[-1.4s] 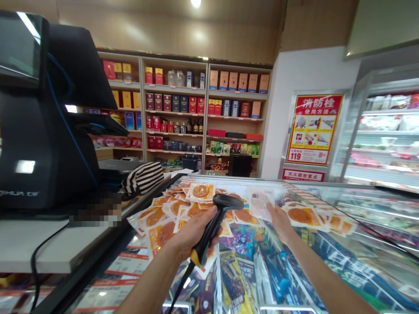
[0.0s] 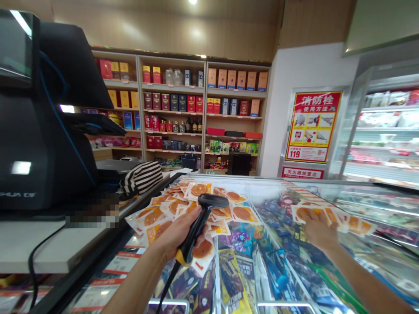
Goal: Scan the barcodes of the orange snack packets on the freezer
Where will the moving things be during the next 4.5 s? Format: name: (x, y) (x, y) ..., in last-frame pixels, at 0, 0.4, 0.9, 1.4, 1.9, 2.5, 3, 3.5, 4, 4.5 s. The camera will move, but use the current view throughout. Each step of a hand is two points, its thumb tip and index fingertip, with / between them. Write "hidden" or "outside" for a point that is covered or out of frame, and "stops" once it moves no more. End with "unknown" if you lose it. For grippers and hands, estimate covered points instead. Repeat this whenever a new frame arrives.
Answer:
black and yellow barcode scanner: (200, 221) (202, 224) (209, 219) (213, 220) (201, 218) (187, 222) (182, 222) (202, 226) (207, 225) (205, 221)
orange snack packet: (244, 214) (242, 214) (262, 205) (282, 206) (302, 208) (303, 219) stops
orange snack packet: hidden hidden hidden hidden hidden hidden (218, 210) (241, 204) (261, 199) (254, 209)
left hand: (200, 207)/(206, 224) (204, 208)/(208, 227) (211, 204)/(217, 219) (215, 205)/(220, 223) (203, 204)/(209, 219) (190, 205)/(194, 223) (185, 206)/(189, 222) (204, 209)/(208, 227) (208, 208)/(216, 225) (204, 204)/(216, 215)
right hand: (307, 224)/(297, 213) (243, 226)/(237, 209) (270, 203)/(264, 201) unknown

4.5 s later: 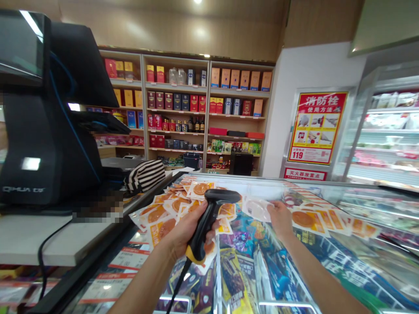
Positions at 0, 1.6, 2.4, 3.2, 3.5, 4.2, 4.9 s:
black and yellow barcode scanner: (208, 219) (210, 215) (179, 214) (138, 218) (147, 215) (215, 217) (191, 217)
orange snack packet: (257, 208) (304, 217) hidden hidden hidden hidden hidden
orange snack packet: hidden hidden hidden (200, 191) (202, 191) (261, 201) (296, 213)
left hand: (208, 202)/(219, 214) (212, 200)/(216, 218) (181, 200)/(187, 217) (144, 202)/(147, 219) (151, 198)/(156, 215) (216, 200)/(219, 217) (194, 201)/(197, 216)

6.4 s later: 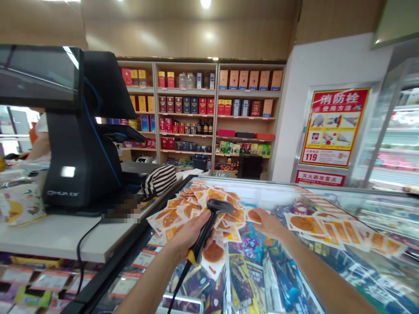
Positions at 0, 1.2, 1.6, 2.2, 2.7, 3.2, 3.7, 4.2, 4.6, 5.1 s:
black and yellow barcode scanner: (207, 227) (222, 230) (216, 225) (182, 226) (159, 228) (163, 229) (207, 228) (222, 232) (224, 232) (208, 224)
orange snack packet: (256, 216) hidden (284, 212) (298, 220) (308, 226) (308, 226) (308, 226) (308, 226) (308, 226) hidden
orange snack packet: hidden hidden hidden hidden (214, 199) (215, 199) (256, 206) (263, 211) (267, 214) (290, 215)
left hand: (210, 210)/(212, 226) (223, 214)/(229, 228) (218, 209)/(222, 226) (185, 210)/(189, 225) (163, 213)/(168, 226) (169, 214)/(172, 230) (210, 212)/(214, 228) (225, 217)/(227, 235) (227, 217)/(229, 234) (213, 210)/(214, 225)

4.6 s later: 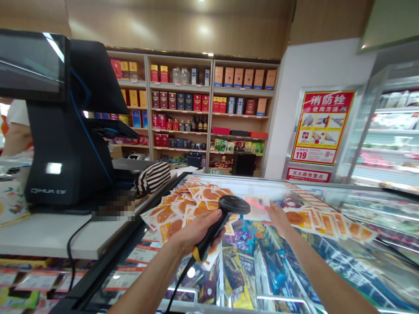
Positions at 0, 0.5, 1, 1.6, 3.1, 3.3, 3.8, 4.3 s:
black and yellow barcode scanner: (217, 225) (202, 218) (191, 220) (162, 225) (202, 223) (209, 225) (212, 225) (201, 219)
orange snack packet: (258, 208) (279, 209) (285, 212) (292, 216) (292, 216) (292, 216) hidden hidden
orange snack packet: hidden hidden hidden (231, 208) (257, 201) (262, 202) (266, 206) (288, 213)
left hand: (220, 211)/(222, 227) (207, 205)/(208, 219) (194, 206)/(196, 222) (169, 210)/(170, 225) (204, 208)/(210, 221) (211, 209)/(216, 224) (214, 208)/(219, 224) (205, 205)/(207, 222)
right hand: (265, 207)/(260, 203) (283, 217)/(273, 207) unknown

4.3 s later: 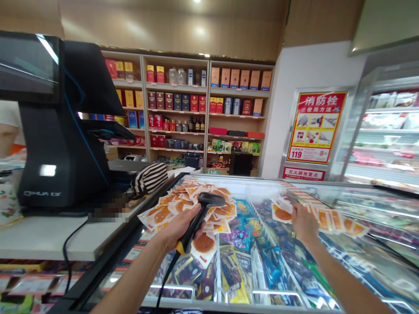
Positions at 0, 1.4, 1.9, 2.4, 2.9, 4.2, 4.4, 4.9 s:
black and yellow barcode scanner: (198, 218) (163, 227) (195, 223) (201, 226) (203, 226) (190, 220) (178, 218) (157, 224)
orange snack packet: hidden (217, 208) (254, 197) (260, 199) (261, 200) (277, 210) (273, 213) (275, 213)
left hand: (201, 204)/(204, 221) (169, 210)/(173, 227) (198, 209)/(200, 224) (205, 211)/(208, 229) (206, 211)/(209, 225) (195, 206)/(197, 222) (181, 204)/(185, 220) (161, 211)/(165, 225)
right hand: (293, 210)/(291, 208) (221, 201)/(219, 201) (263, 202)/(261, 204) (269, 204)/(266, 205) (269, 205)/(267, 206) (278, 207)/(275, 204) (285, 220)/(277, 215) (244, 212)/(237, 205)

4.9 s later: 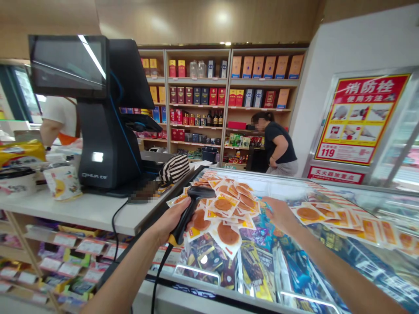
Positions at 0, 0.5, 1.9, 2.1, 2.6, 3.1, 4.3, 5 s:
black and yellow barcode scanner: (188, 211) (176, 214) (223, 216) (218, 216) (197, 216) (202, 218) (237, 214) (217, 209)
orange snack packet: hidden (236, 209) (312, 214) (311, 215) (310, 212) (310, 212) hidden hidden
orange snack packet: hidden hidden hidden hidden hidden (244, 202) (288, 204) (307, 215)
left hand: (192, 199)/(195, 213) (181, 200)/(184, 213) (227, 202)/(230, 219) (223, 201)/(224, 217) (203, 202)/(205, 218) (206, 204)/(210, 217) (240, 198)/(244, 214) (220, 194)/(223, 210)
right hand: (270, 209)/(262, 202) (237, 205)/(234, 209) (322, 224)/(309, 214) (319, 226)/(306, 219) (272, 211)/(269, 207) (248, 205)/(246, 202) (303, 207)/(300, 207) (311, 226)/(306, 223)

